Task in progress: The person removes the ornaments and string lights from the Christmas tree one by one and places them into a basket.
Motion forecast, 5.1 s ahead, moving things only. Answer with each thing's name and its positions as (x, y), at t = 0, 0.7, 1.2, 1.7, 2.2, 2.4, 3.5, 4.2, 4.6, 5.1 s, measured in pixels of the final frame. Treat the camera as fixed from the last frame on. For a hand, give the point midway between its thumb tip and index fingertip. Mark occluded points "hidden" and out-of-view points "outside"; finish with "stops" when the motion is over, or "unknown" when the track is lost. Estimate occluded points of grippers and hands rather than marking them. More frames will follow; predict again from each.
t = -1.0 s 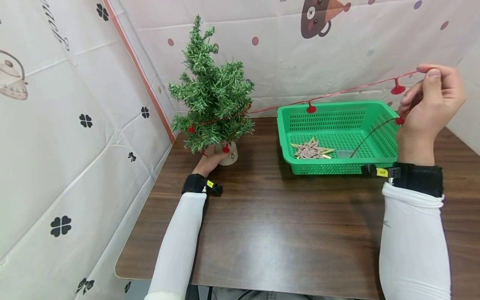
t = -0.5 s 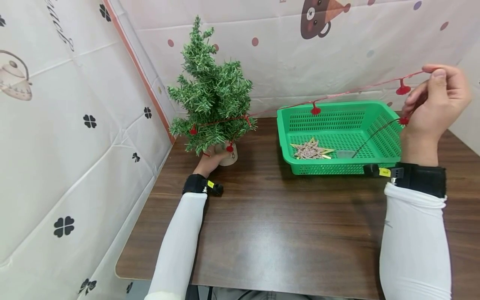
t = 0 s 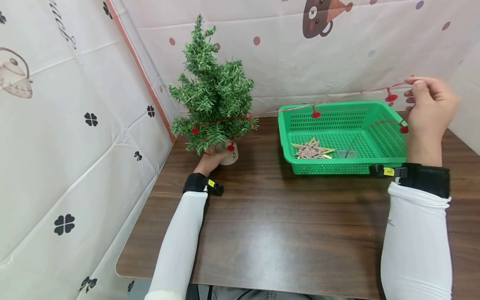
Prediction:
red string lights: (321, 103) (305, 129) (291, 140) (288, 141) (288, 141) (288, 141) (285, 131) (288, 118) (289, 119) (291, 116)
right hand: (418, 78) (380, 124) (359, 148) (349, 148) (327, 137) (301, 136) (295, 140) (305, 124) (308, 123) (317, 119)

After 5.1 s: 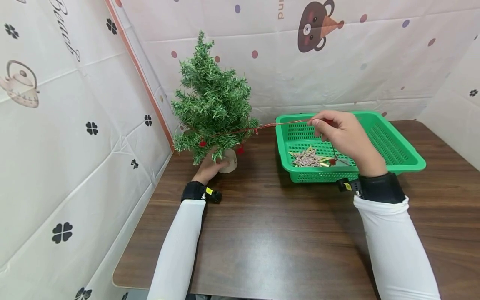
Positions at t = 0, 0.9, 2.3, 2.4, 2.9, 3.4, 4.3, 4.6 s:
small green Christmas tree: (214, 107) (213, 106) (214, 107) (215, 106) (217, 107) (221, 106) (224, 105) (227, 104)
red string lights: (289, 122) (291, 121) (294, 119) (294, 119) (294, 124) (294, 130) (291, 138) (287, 143)
right hand: (315, 124) (323, 120) (333, 116) (333, 116) (336, 125) (340, 134) (340, 147) (334, 155)

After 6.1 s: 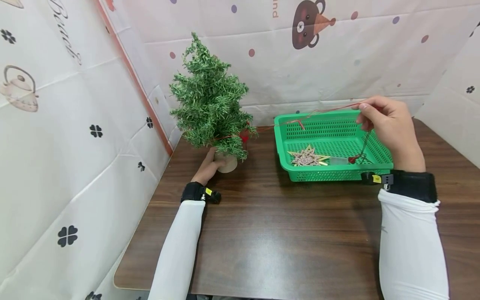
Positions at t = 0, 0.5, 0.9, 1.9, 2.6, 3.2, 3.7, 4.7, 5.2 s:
red string lights: (301, 118) (301, 129) (306, 128) (296, 154) (293, 160) (287, 165) (285, 161) (283, 156) (288, 142)
right hand: (361, 107) (369, 122) (382, 119) (347, 161) (343, 170) (321, 159) (290, 166) (286, 160) (300, 146)

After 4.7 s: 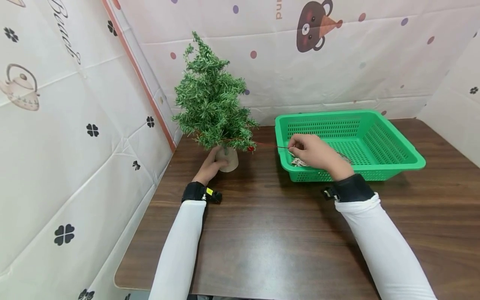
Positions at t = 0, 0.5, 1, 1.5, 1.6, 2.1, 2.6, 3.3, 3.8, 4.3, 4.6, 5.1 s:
red string lights: (287, 148) (291, 134) (295, 129) (296, 127) (297, 127) (300, 123) (302, 124) (305, 122) (306, 120) (309, 119) (310, 117) (313, 118)
right hand: (292, 151) (305, 136) (316, 128) (322, 124) (324, 123) (333, 119) (336, 122) (343, 119) (350, 117) (359, 114) (363, 113) (370, 111)

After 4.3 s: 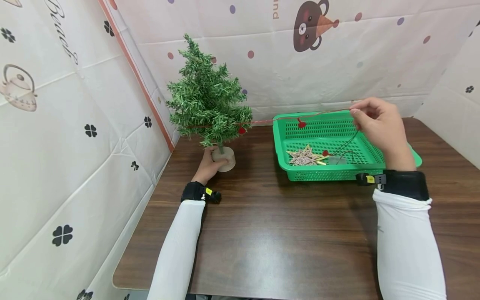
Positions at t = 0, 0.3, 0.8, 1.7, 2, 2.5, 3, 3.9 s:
red string lights: (306, 116) (306, 114) (310, 115) (313, 114) (316, 113) (320, 112) (323, 116) (320, 121)
right hand: (354, 110) (358, 108) (364, 106) (371, 105) (376, 103) (382, 101) (385, 101) (374, 113)

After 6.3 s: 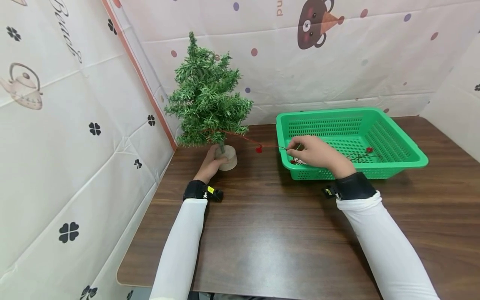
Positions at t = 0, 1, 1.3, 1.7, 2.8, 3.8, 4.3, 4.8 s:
red string lights: (289, 151) (294, 135) (297, 127) (301, 127) (309, 122) (316, 127) (319, 126) (326, 118)
right hand: (290, 154) (311, 139) (318, 131) (325, 131) (341, 125) (355, 122) (360, 120) (373, 113)

